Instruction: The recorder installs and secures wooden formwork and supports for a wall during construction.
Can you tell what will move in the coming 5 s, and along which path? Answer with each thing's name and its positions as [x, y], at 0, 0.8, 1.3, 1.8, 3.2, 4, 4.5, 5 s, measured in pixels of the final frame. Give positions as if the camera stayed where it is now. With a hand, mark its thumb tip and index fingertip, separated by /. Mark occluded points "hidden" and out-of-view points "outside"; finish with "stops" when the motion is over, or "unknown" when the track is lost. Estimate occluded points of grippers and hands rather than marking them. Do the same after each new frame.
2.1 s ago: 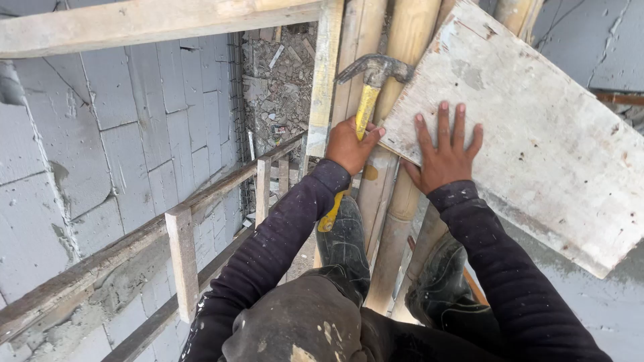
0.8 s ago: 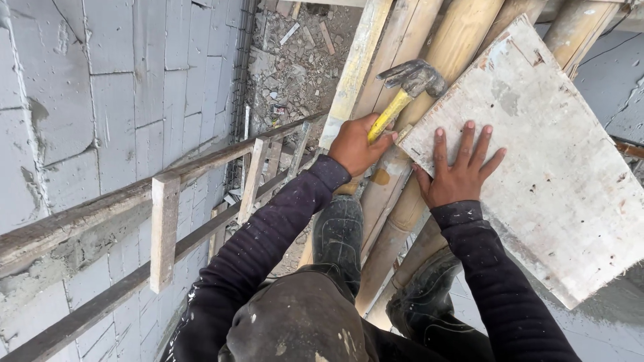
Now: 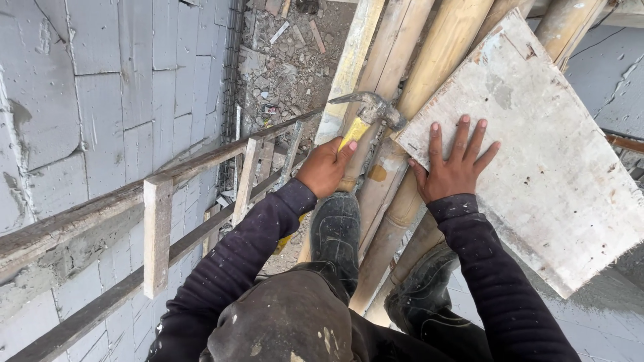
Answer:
yellow-handled claw hammer: [347, 146] [331, 161] [327, 163] [332, 190] [410, 259] [406, 236] [367, 222] [371, 205]
left hand: [355, 143]/[350, 152] [355, 166]/[341, 154] [337, 164]/[341, 158] [345, 191]/[336, 185] [409, 239]/[403, 223] [394, 219]/[402, 208] [353, 208]/[370, 201] [359, 195]/[373, 188]
right hand: [411, 160]/[433, 123] [411, 162]/[437, 125] [413, 164]/[438, 126] [414, 164]/[439, 124] [415, 175]/[436, 126] [416, 164]/[440, 120] [418, 167]/[449, 125] [427, 171]/[452, 127]

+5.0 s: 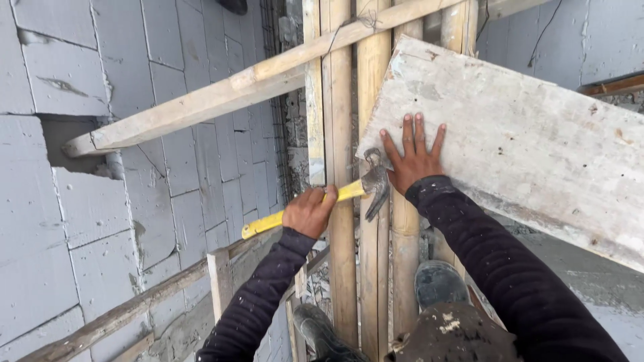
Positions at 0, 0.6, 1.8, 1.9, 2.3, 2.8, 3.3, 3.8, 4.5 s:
yellow-handled claw hammer: [324, 200] [331, 230] [332, 202] [331, 221] [323, 197] [335, 247] [360, 259] stops
whitish plywood formwork board: [518, 146] [518, 146] [518, 146] [518, 146] [518, 146] [518, 146] [518, 146] [522, 134] [478, 113]
left hand: [324, 200]/[330, 189] [341, 222]/[331, 211] [339, 203]/[329, 200] [337, 217]/[330, 217] [341, 202]/[333, 195] [344, 247]/[340, 250] [353, 212]/[331, 198] [374, 147]/[359, 135] [324, 142]/[309, 127]
right hand: [386, 168]/[382, 126] [386, 162]/[379, 125] [381, 179]/[379, 137] [381, 170]/[381, 132] [383, 170]/[381, 130] [381, 164]/[381, 122] [400, 160]/[405, 129] [445, 138]/[456, 120] outside/[638, 198]

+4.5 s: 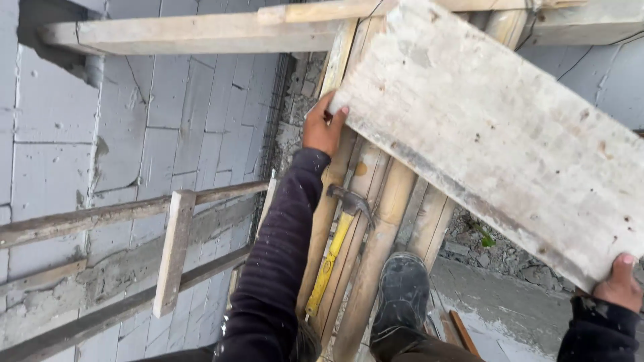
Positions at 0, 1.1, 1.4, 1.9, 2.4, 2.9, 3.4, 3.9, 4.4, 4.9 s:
whitish plywood formwork board: [493, 136] [458, 109] [455, 112] [443, 88] stops
left hand: [345, 111]/[334, 93] [371, 134]/[370, 85] [371, 130]/[372, 80] [378, 131]/[377, 72] [378, 127]/[376, 66] [378, 130]/[376, 70] [383, 135]/[382, 71] [376, 135]/[376, 72] [380, 129]/[371, 82] [375, 139]/[372, 80]
right hand: [629, 264]/[607, 254] [579, 219]/[569, 253] [580, 217]/[608, 230] outside outside outside outside outside outside outside

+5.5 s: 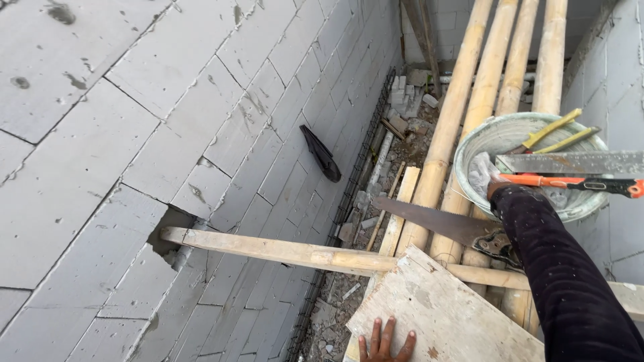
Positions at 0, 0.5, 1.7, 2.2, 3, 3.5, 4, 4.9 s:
clear plastic bag: [483, 173] [526, 154] [507, 163] [508, 165] [500, 197] hidden hidden hidden
right hand: [496, 196]/[502, 189] [519, 169]/[526, 165] [490, 197]/[496, 189] [482, 192]/[487, 186] [511, 255]/[514, 250] outside outside outside

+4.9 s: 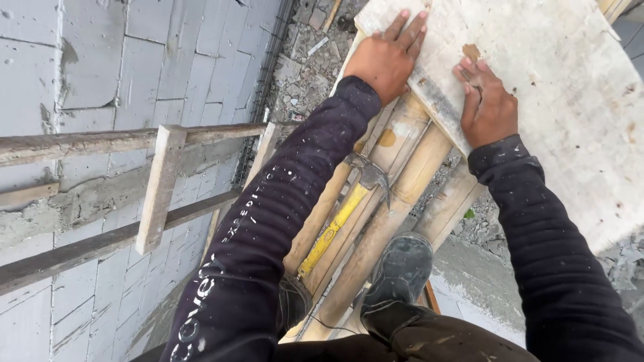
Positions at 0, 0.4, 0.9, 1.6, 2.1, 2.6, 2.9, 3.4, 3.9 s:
yellow-handled claw hammer: [340, 218] [340, 218] [340, 218] [340, 210] [351, 192] [361, 167] [363, 164] [360, 149] [354, 135]
small metal nail: [467, 82] [474, 76] [436, 94] [436, 95] [434, 102] hidden hidden hidden hidden
left hand: [402, 80]/[421, 22] [400, 73]/[418, 21] [404, 59]/[422, 22] [363, 217]/[344, 203] [373, 201]/[362, 193] [398, 167]/[378, 164] [398, 165]/[379, 164] [388, 163]/[368, 162] [379, 148]/[359, 148]
right hand: [473, 80]/[475, 67] [478, 78]/[485, 81] [441, 93]/[448, 94] [438, 98]/[445, 98] [436, 105]/[442, 101] [446, 113]/[449, 99] [448, 115]/[453, 97] [440, 105]/[447, 100] [444, 109]/[445, 101]

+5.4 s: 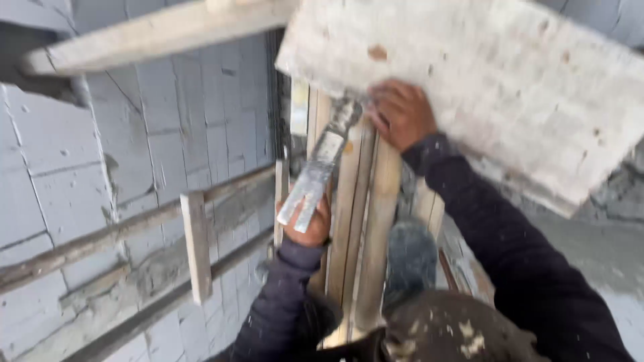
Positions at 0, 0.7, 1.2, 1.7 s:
yellow-handled claw hammer: [314, 181] [319, 174] [308, 190] [325, 155]
left hand: [323, 191]/[312, 185] [326, 181]/[317, 179] [314, 177]/[307, 170] [329, 158]/[317, 158]
right hand: [372, 123]/[374, 118] [395, 126]/[379, 106] [392, 125]/[390, 117] [392, 124]/[390, 117]

